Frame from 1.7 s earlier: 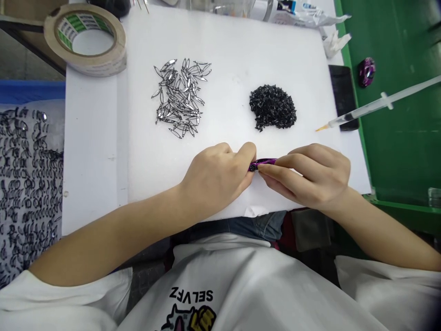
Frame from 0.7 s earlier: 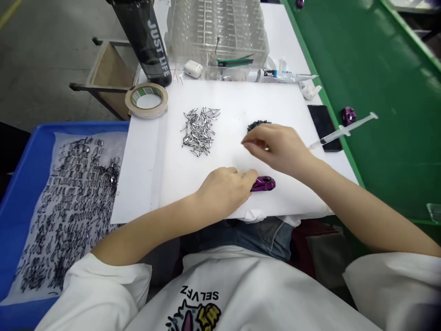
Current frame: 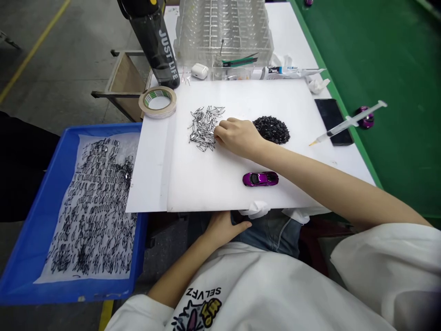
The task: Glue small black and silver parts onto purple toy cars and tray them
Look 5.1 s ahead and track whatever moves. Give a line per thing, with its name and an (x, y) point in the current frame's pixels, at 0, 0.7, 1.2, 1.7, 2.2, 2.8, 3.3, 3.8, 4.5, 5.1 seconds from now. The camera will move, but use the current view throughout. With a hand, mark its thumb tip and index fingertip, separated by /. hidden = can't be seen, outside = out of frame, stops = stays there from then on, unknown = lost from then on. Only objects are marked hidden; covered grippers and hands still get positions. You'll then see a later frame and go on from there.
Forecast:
white tissue: (256, 210) (252, 211) (255, 224) (252, 219) (257, 205) stops
small silver window part: hidden (280, 222) (264, 228) (273, 208) (283, 185) (270, 174) (268, 173) (268, 173) hidden hidden
left hand: (247, 222)/(237, 208) (243, 224)/(241, 218) (271, 231)/(266, 229) (260, 224)/(260, 229) (248, 192)/(251, 178) (264, 168)/(269, 167) (252, 173)/(255, 174) (253, 175)/(255, 175) (251, 180)/(254, 170) (249, 180)/(257, 167)
right hand: (219, 134)/(218, 137) (290, 226)/(282, 224) (275, 228)/(266, 228) (273, 227)/(268, 229) (292, 189)/(292, 187) (277, 168)/(274, 169) (284, 168)/(277, 162) (283, 169)/(276, 163) (274, 181)/(267, 170) (270, 179)/(264, 168)

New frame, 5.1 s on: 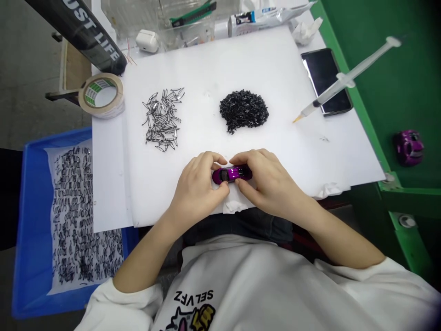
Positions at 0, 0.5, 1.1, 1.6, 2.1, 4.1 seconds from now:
purple toy car: (232, 174) (267, 192) outside outside hidden hidden
purple toy car: (409, 147) (409, 147) (421, 159) (420, 147) (231, 177) (229, 163)
left hand: (219, 181)/(225, 165) (243, 148)/(249, 151) (431, 167)/(436, 156) (400, 144)/(399, 136) (241, 188)/(231, 157) (218, 168)/(220, 163)
right hand: (242, 178)/(233, 166) (285, 204)/(274, 182) unknown

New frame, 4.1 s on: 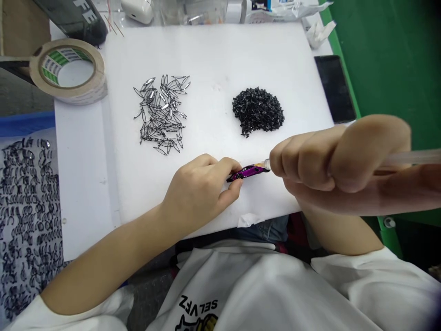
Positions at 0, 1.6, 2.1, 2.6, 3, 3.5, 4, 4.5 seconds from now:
glue syringe: hidden (350, 166) (379, 91) (375, 88) stops
small black plastic part: hidden hidden hidden hidden (255, 138) (255, 137) (248, 177) (246, 179)

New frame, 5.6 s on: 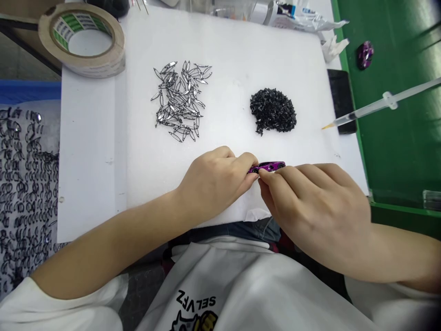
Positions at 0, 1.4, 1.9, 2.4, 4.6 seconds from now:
purple toy car: (265, 167) (261, 167) (261, 167) (266, 177) (262, 179)
left hand: (255, 173)/(251, 165) (252, 174)/(259, 171) (256, 171)/(252, 168) (263, 182)/(258, 183) unknown
right hand: (267, 181)/(276, 192) (275, 170)/(267, 170) (272, 172)/(263, 170) (259, 137)/(248, 136) (269, 238)/(268, 239)

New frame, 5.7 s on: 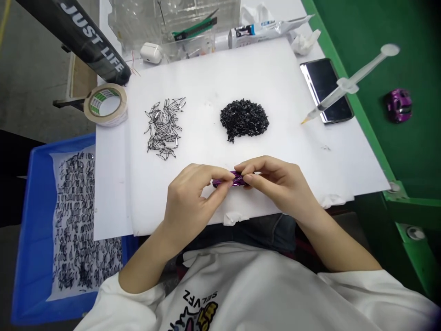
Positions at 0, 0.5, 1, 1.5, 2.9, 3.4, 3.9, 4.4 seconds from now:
purple toy car: (232, 179) (234, 179) (236, 181) (233, 184) hidden outside outside hidden
purple toy car: (398, 105) (398, 105) (398, 105) (398, 105) (398, 105) outside outside (238, 188)
left hand: (227, 180)/(231, 179) (220, 181)/(222, 182) (222, 183)/(228, 186) (224, 189)/(223, 174) outside outside (369, 173)/(410, 169) (224, 192)/(244, 181)
right hand: (245, 177)/(242, 177) (250, 170)/(237, 165) (251, 174)/(235, 169) (244, 189)/(230, 177) unknown

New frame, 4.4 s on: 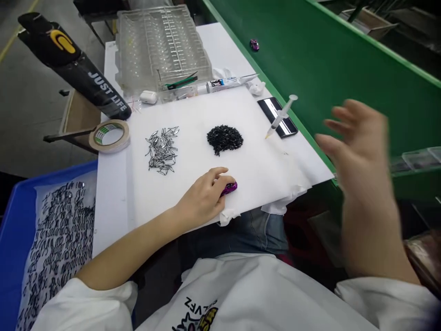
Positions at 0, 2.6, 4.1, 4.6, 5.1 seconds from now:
glue syringe: hidden (260, 148) hidden (269, 119) (269, 119)
left hand: (217, 194)/(231, 183) (208, 186)/(212, 179) stops

